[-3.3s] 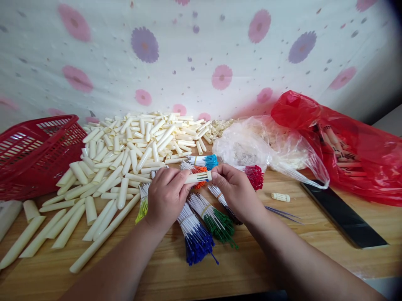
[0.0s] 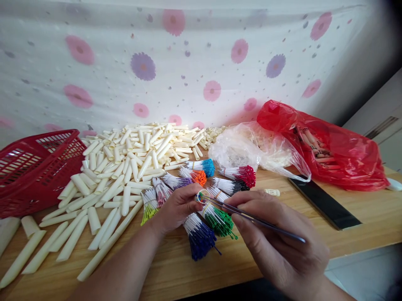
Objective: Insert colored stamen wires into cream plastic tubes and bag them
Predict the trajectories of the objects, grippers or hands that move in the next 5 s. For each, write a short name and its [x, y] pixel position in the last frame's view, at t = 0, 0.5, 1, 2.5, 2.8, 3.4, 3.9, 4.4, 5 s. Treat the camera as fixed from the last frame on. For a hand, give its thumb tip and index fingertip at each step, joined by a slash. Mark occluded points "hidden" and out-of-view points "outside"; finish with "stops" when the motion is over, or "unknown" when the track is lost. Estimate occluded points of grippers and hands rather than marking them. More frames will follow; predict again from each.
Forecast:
cream slotted plastic tube: [202, 196] [202, 197] [196, 186] [212, 216] [214, 214] [193, 190] [185, 186] [185, 195] [189, 192]
metal tweezers: [254, 219] hidden [268, 213] [263, 220] stops
brown-tipped wire: hidden hidden hidden hidden [224, 201] [211, 191] [204, 184] [224, 197] [193, 192]
left hand: [204, 207]/[207, 207] [204, 207]/[207, 207] [204, 195]/[206, 192] [204, 207]/[221, 203] [207, 209]/[217, 210] [208, 197]/[208, 200] [202, 189]/[206, 190] [198, 185]/[200, 187] [199, 189]/[199, 184]
right hand: [239, 218]/[236, 218] [231, 218]/[227, 218] [276, 213]/[273, 217] [228, 202]/[228, 207] [236, 203]/[234, 207] [210, 193]/[208, 193] [209, 179]/[208, 180] [248, 208]/[244, 197] [202, 198]/[193, 198]

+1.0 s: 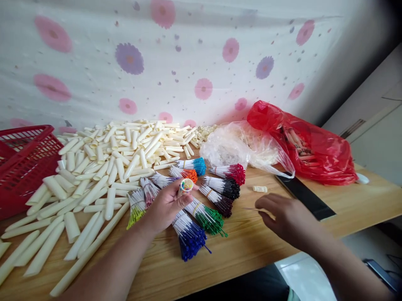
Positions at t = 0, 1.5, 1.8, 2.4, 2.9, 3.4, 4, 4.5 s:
cream slotted plastic tube: [186, 186] [202, 215] [204, 214] [183, 190] [175, 185] [175, 195] [179, 192] [187, 187]
metal tweezers: [256, 210] [251, 218] stops
brown-tipped wire: hidden hidden [215, 199] [201, 190] [194, 184] [212, 197] [182, 192] [195, 186]
left hand: [194, 195]/[196, 191] [194, 206]/[211, 202] [197, 208]/[207, 209] [198, 196]/[198, 199] [192, 189]/[196, 189] [189, 185]/[191, 187] [189, 189]/[189, 184] [185, 191]/[190, 181]
right hand: [264, 209]/[261, 213] [218, 200]/[219, 205] [226, 201]/[224, 205] [200, 192]/[198, 193] [200, 178]/[199, 179] [237, 206]/[232, 195] [191, 198]/[182, 199] [201, 185]/[197, 187]

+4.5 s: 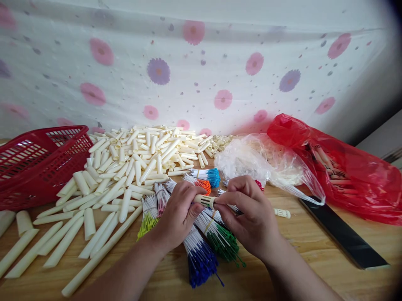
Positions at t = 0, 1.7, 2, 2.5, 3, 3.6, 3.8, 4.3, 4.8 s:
cream slotted plastic tube: [204, 201] [203, 209] [208, 216] [228, 234] [210, 211] [186, 193] [189, 199] [194, 204] [195, 207]
black-tipped wire: hidden hidden hidden [235, 201] [234, 210] [209, 196] [211, 198] [226, 217] [216, 217]
left hand: [203, 206]/[207, 195] [211, 207]/[210, 210] [210, 211]/[215, 216] [212, 222]/[235, 213] [214, 211]/[222, 209] [207, 202]/[209, 208] [208, 202]/[211, 205] [207, 201]/[206, 207] [207, 201]/[205, 206]
right hand: [221, 202]/[217, 204] outside/[286, 275] [246, 207]/[246, 209] [246, 206]/[245, 208] [243, 210]/[243, 216] [216, 195]/[212, 192] [223, 194]/[221, 197] [249, 230]/[245, 233] [242, 235]/[238, 234]

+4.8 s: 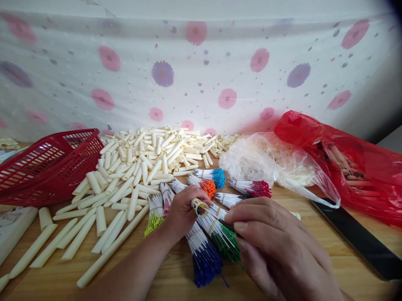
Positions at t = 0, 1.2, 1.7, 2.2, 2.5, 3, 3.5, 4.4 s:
cream slotted plastic tube: [199, 207] [203, 203] [206, 199] [203, 196] [206, 202] [196, 201] [201, 209] [202, 210]
metal tweezers: [290, 259] [290, 259] [290, 259] [290, 259] [280, 251] [281, 231] [269, 238] [269, 238]
black-tipped wire: [218, 218] [211, 207] hidden hidden hidden hidden hidden hidden
left hand: [211, 201]/[209, 206] [207, 200]/[208, 200] [209, 206]/[209, 186] [199, 202]/[207, 199] [201, 210]/[213, 209] [210, 208]/[210, 207] [214, 206]/[212, 212] [214, 207]/[211, 213]
right hand: [244, 237]/[239, 237] [220, 213]/[214, 212] [221, 202]/[216, 204] [259, 219]/[247, 208] [291, 251]/[281, 246] [291, 236]/[290, 242] [260, 193]/[259, 195] [261, 186]/[260, 189]

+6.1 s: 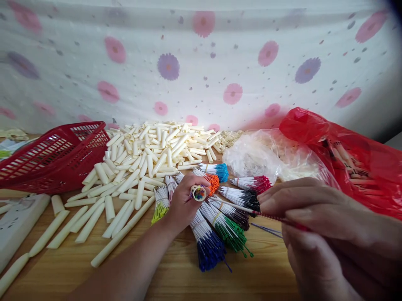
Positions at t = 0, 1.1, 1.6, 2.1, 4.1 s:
cream slotted plastic tube: [199, 193] [204, 187] [208, 187] [209, 187] hidden
left hand: [208, 188]/[209, 188] [205, 194]/[205, 170] [205, 191]/[206, 178] [205, 190]/[205, 177] unknown

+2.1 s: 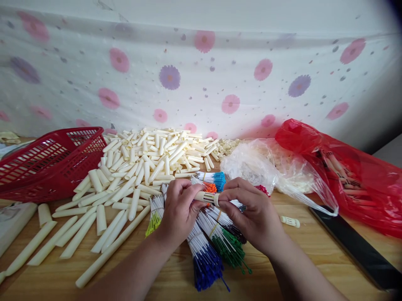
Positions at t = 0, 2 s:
right hand: [222, 201]/[219, 206] [229, 212]/[221, 196]

